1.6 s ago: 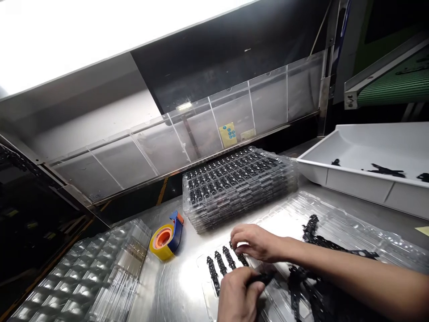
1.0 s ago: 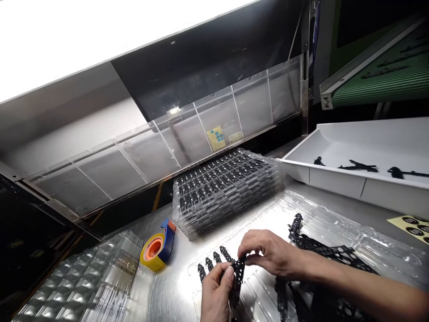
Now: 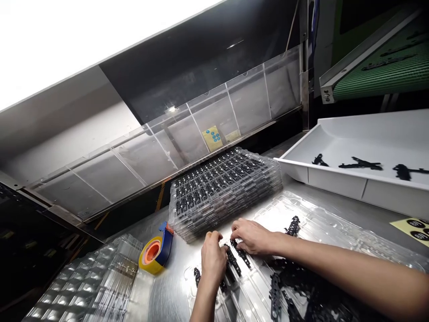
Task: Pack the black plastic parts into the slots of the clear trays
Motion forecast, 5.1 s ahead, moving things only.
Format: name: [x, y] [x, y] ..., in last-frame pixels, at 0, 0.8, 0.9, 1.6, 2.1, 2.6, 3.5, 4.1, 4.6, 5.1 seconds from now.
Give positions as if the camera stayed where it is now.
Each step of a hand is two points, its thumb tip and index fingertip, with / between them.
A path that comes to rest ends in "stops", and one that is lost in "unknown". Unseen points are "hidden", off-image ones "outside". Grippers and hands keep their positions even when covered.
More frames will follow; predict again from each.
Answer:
black perforated plastic strip: hidden [282, 250] [289, 255] [266, 237] [252, 236] [254, 238] [256, 232] stops
black perforated plastic strip: hidden [275, 291] [276, 289] [242, 252] [246, 245] [248, 249] [251, 239] stops
black perforated plastic strip: hidden hidden hidden hidden hidden hidden hidden [268, 228] [275, 216] [273, 218]
left hand: [222, 249]/[224, 241] [273, 300]/[272, 293] [276, 297]/[275, 288] [230, 245]/[235, 247] [236, 235]/[237, 228] [243, 245]/[247, 243] [283, 250]/[281, 243] [251, 221]/[240, 220] [259, 222]/[250, 222] [260, 227]/[251, 229]
right hand: [238, 249]/[231, 244] [280, 249]/[279, 248] [279, 245]/[283, 247] [260, 234]/[253, 238] [259, 249]/[258, 252] [260, 239]/[257, 240] [278, 215]/[271, 209] [272, 232]/[274, 239] [273, 214]/[277, 217] [272, 216]/[276, 218]

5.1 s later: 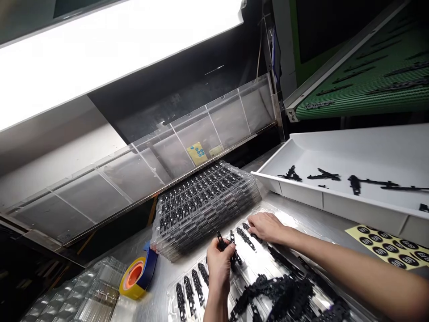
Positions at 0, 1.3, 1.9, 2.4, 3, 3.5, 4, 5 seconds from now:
black perforated plastic strip: [251, 232] [243, 233] [256, 222] [257, 228] stops
black perforated plastic strip: hidden hidden hidden hidden [277, 233] [264, 204] [265, 213] [266, 211]
black perforated plastic strip: hidden hidden hidden hidden hidden [287, 259] [260, 218] [265, 222]
left hand: [235, 243]/[228, 244] [241, 252]/[229, 230] [243, 254]/[244, 246] [268, 265]/[273, 264] [261, 240]/[266, 243] [280, 268]/[285, 270] [250, 218]/[256, 222] [256, 215]/[257, 216]
right hand: [249, 229]/[253, 231] [245, 242]/[237, 238] [265, 220]/[260, 223] [258, 222]/[261, 229] [281, 235]/[280, 238] [270, 204]/[262, 205] [274, 219]/[272, 224] [273, 219]/[271, 225]

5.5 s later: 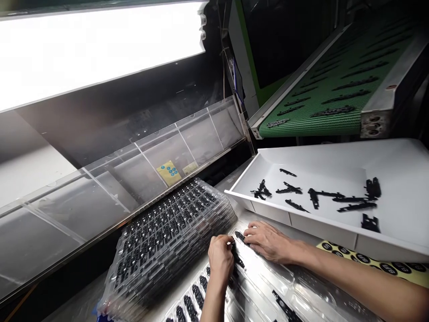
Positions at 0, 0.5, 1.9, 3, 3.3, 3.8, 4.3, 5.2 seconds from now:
black perforated plastic strip: hidden hidden [274, 253] [274, 280] stops
left hand: [228, 246]/[235, 242] [233, 236]/[228, 240] unknown
right hand: [248, 244]/[246, 249] [250, 244]/[244, 249] [273, 251]/[273, 252] [264, 268]/[266, 265] [260, 256]/[262, 261] [259, 277]/[256, 277] [271, 313]/[265, 316] [262, 286]/[255, 276]

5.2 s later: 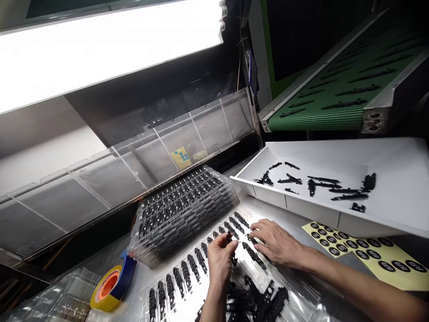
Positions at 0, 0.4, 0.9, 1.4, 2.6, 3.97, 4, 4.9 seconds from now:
left hand: [237, 239]/[236, 235] [251, 267]/[262, 261] [240, 262]/[249, 266] [244, 257]/[245, 268] [225, 301]/[231, 293] [198, 285]/[202, 275] [198, 286]/[203, 274] [203, 284]/[206, 276]
right hand: [254, 246]/[249, 241] [259, 245]/[254, 244] [259, 243]/[254, 242] [260, 248]/[252, 244] [248, 290]/[248, 288] [227, 284]/[225, 287] [227, 280]/[225, 281] [226, 280]/[220, 273]

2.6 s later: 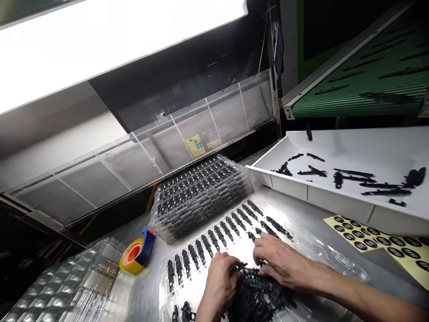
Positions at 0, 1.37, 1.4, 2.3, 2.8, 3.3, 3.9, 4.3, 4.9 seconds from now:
bunch of black plastic strips: hidden hidden hidden hidden hidden hidden hidden [232, 304] outside
left hand: [238, 276]/[244, 270] [213, 260]/[217, 252] [213, 261]/[217, 251] [218, 260]/[220, 253] [217, 273]/[217, 254] [214, 255]/[212, 246] [223, 265]/[225, 265] [229, 315]/[232, 298] [186, 311]/[178, 296]
right hand: [262, 269]/[262, 267] [242, 262]/[239, 264] [242, 258]/[239, 259] [240, 259]/[233, 252] [230, 245]/[229, 248] [233, 268]/[231, 266] [266, 276]/[268, 273] [263, 289]/[259, 289] [223, 265]/[206, 271]

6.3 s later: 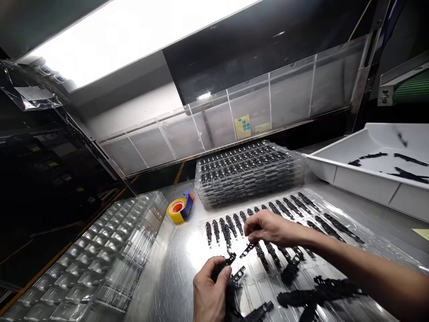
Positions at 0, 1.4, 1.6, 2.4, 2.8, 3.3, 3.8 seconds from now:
bunch of black plastic strips: [227, 276] [231, 277] [218, 274] [210, 294] [211, 295] [209, 300] [208, 302]
left hand: [228, 265]/[227, 263] [229, 283]/[234, 278] [218, 273]/[221, 275] [204, 271]/[201, 274] [205, 272]/[202, 275] [195, 273]/[192, 275] [193, 274]/[189, 277]
right hand: [247, 238]/[247, 240] [231, 239]/[231, 244] [236, 253]/[240, 260] [237, 257]/[235, 264] [243, 259]/[234, 265] [222, 293]/[224, 279] [227, 250]/[221, 250]

